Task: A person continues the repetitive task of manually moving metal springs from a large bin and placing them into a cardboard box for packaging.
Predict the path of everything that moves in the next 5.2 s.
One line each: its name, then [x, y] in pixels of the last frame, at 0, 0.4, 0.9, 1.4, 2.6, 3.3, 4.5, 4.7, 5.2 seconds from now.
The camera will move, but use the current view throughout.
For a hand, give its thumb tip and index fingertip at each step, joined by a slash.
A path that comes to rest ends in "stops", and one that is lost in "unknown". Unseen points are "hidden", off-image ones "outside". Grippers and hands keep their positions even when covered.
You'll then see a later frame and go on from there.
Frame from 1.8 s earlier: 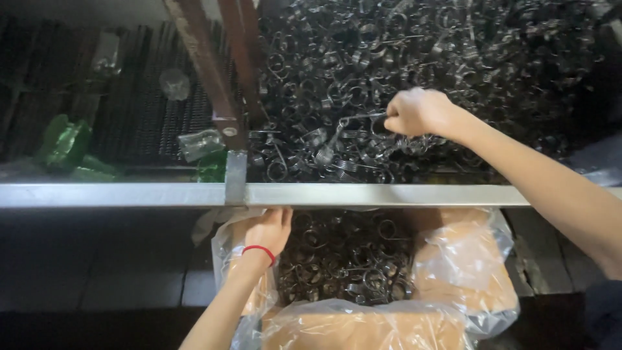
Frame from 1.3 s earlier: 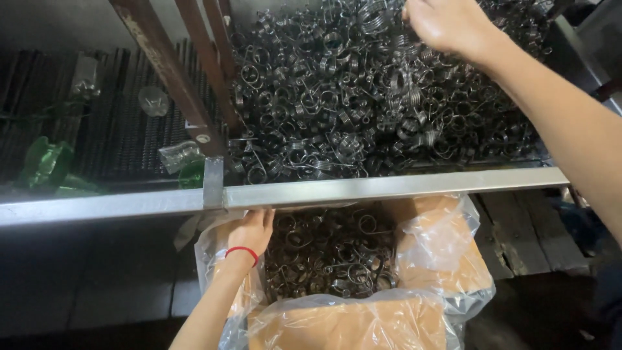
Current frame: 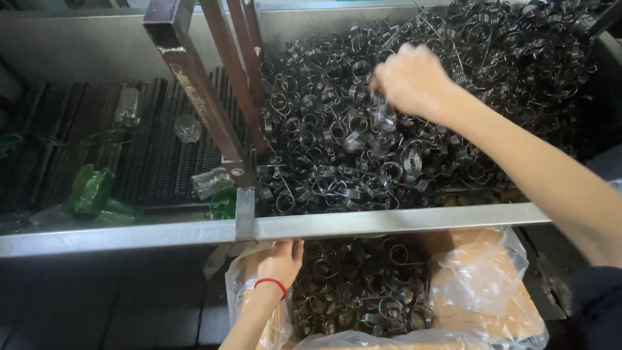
metal torsion spring: [380, 95] [362, 75] [380, 118] [396, 271] [398, 306] hidden hidden hidden hidden
metal torsion spring: [385, 121] [298, 124] [337, 182] [323, 274] [324, 287] hidden hidden hidden hidden
bunch of metal springs: hidden hidden hidden hidden hidden hidden [352, 189] [394, 275] [430, 302]
left hand: [300, 244]/[291, 244] [303, 243]/[293, 246] [309, 240]/[308, 251] [326, 273]/[321, 259] [327, 284]/[322, 287] [314, 272]/[308, 261] [316, 271]/[309, 274] [319, 276]/[313, 272] [318, 276]/[312, 272]
right hand: [392, 84]/[377, 87] [356, 60]/[360, 61] [378, 112]/[374, 115] [402, 265]/[392, 260] [394, 316]/[392, 309] [324, 152]/[339, 151] [345, 216]/[369, 218] [404, 298]/[414, 291] [436, 312]/[445, 318]

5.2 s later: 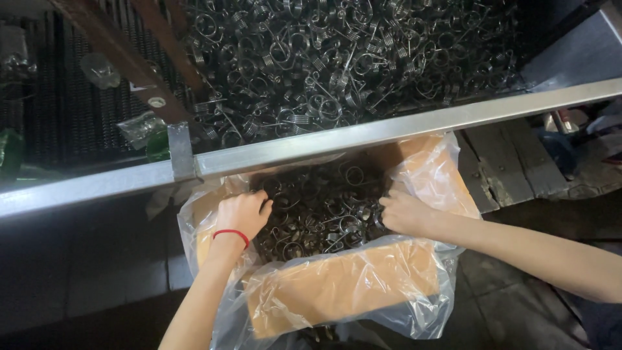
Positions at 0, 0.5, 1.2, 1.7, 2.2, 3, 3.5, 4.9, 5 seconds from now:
bunch of metal springs: hidden hidden hidden [210, 88] [230, 143] [247, 119] [248, 3] [306, 181] [331, 207]
right hand: [385, 221]/[393, 223] [384, 223]/[388, 223] [252, 135]/[251, 128] [202, 113]/[217, 100] [245, 150]/[246, 147] [256, 138]/[253, 125] [245, 23]/[275, 16] [324, 208]/[331, 203] [344, 229]/[350, 222]

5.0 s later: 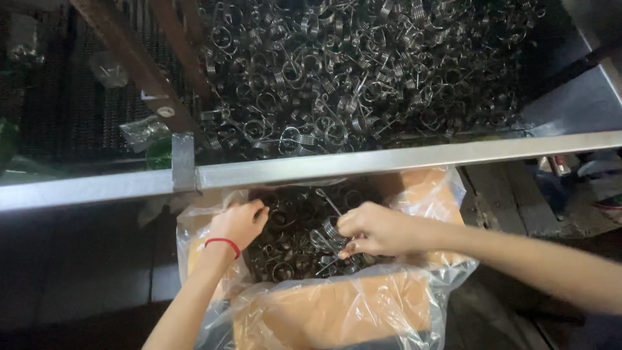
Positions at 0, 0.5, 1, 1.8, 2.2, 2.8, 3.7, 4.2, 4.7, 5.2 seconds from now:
bunch of metal springs: [332, 231] [377, 212] hidden hidden hidden hidden hidden hidden hidden hidden
tangled metal springs: hidden hidden hidden hidden hidden hidden hidden [294, 20] [311, 37] [324, 232]
right hand: [343, 255]/[349, 249] [382, 215]/[385, 221] [367, 205]/[368, 208] [375, 196]/[373, 196] [372, 190]/[374, 196] [353, 209]/[354, 209] [263, 141]/[260, 148] [318, 2]/outside [340, 36]/[320, 22] [333, 237]/[331, 217]

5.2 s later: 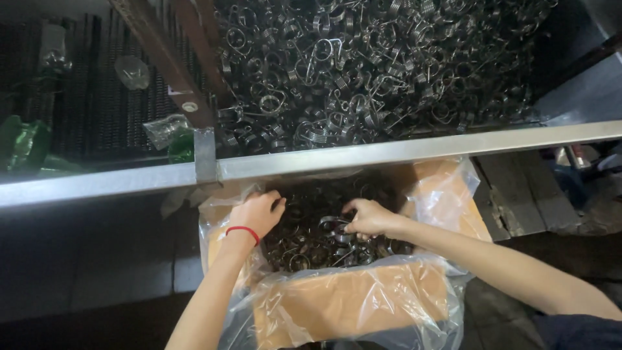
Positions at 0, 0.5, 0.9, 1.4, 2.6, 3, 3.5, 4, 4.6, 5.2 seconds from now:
tangled metal springs: [336, 227] [341, 222] [340, 222] [356, 204] [386, 224] hidden hidden hidden hidden hidden
metal torsion spring: hidden hidden hidden hidden hidden hidden [258, 102] [266, 127] [262, 62] [328, 223]
left hand: [286, 202]/[282, 201] [286, 204]/[281, 203] [326, 240]/[320, 223] [315, 235]/[310, 241] [290, 219]/[285, 219] [287, 215]/[279, 215] [280, 213]/[274, 216] [279, 214]/[273, 217] [286, 212]/[280, 214] [284, 200]/[281, 200]
right hand: [345, 232]/[343, 213] [349, 220]/[346, 210] [347, 216]/[346, 207] [367, 199]/[367, 195] [388, 236]/[385, 220] [340, 200]/[345, 200] [259, 110]/[263, 107] [267, 133]/[273, 130] [266, 59]/[265, 55] [328, 219]/[322, 213]

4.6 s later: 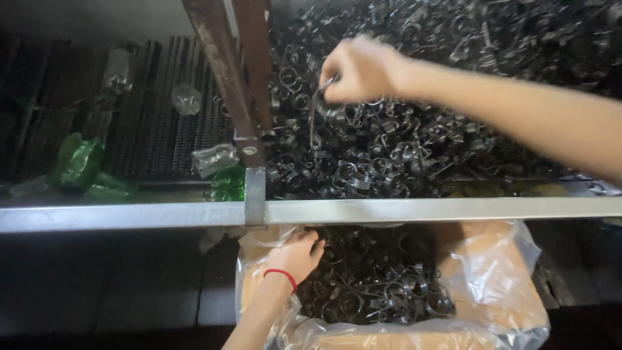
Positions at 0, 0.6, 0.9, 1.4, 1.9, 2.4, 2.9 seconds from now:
metal torsion spring: [325, 99] [373, 265] [360, 263] [362, 256] [361, 246] [391, 253] [379, 249]
left hand: [324, 244]/[317, 245] [324, 232]/[319, 231] [327, 233]/[321, 230] [340, 256]/[336, 239] [352, 242]/[357, 239] [322, 249]/[315, 231] [305, 262]/[304, 266]
right hand: [330, 97]/[327, 93] [374, 261]/[366, 253] [347, 256]/[353, 252] [377, 252]/[365, 244] [373, 273]/[370, 239] [395, 265]/[388, 244] [390, 265]/[382, 258]

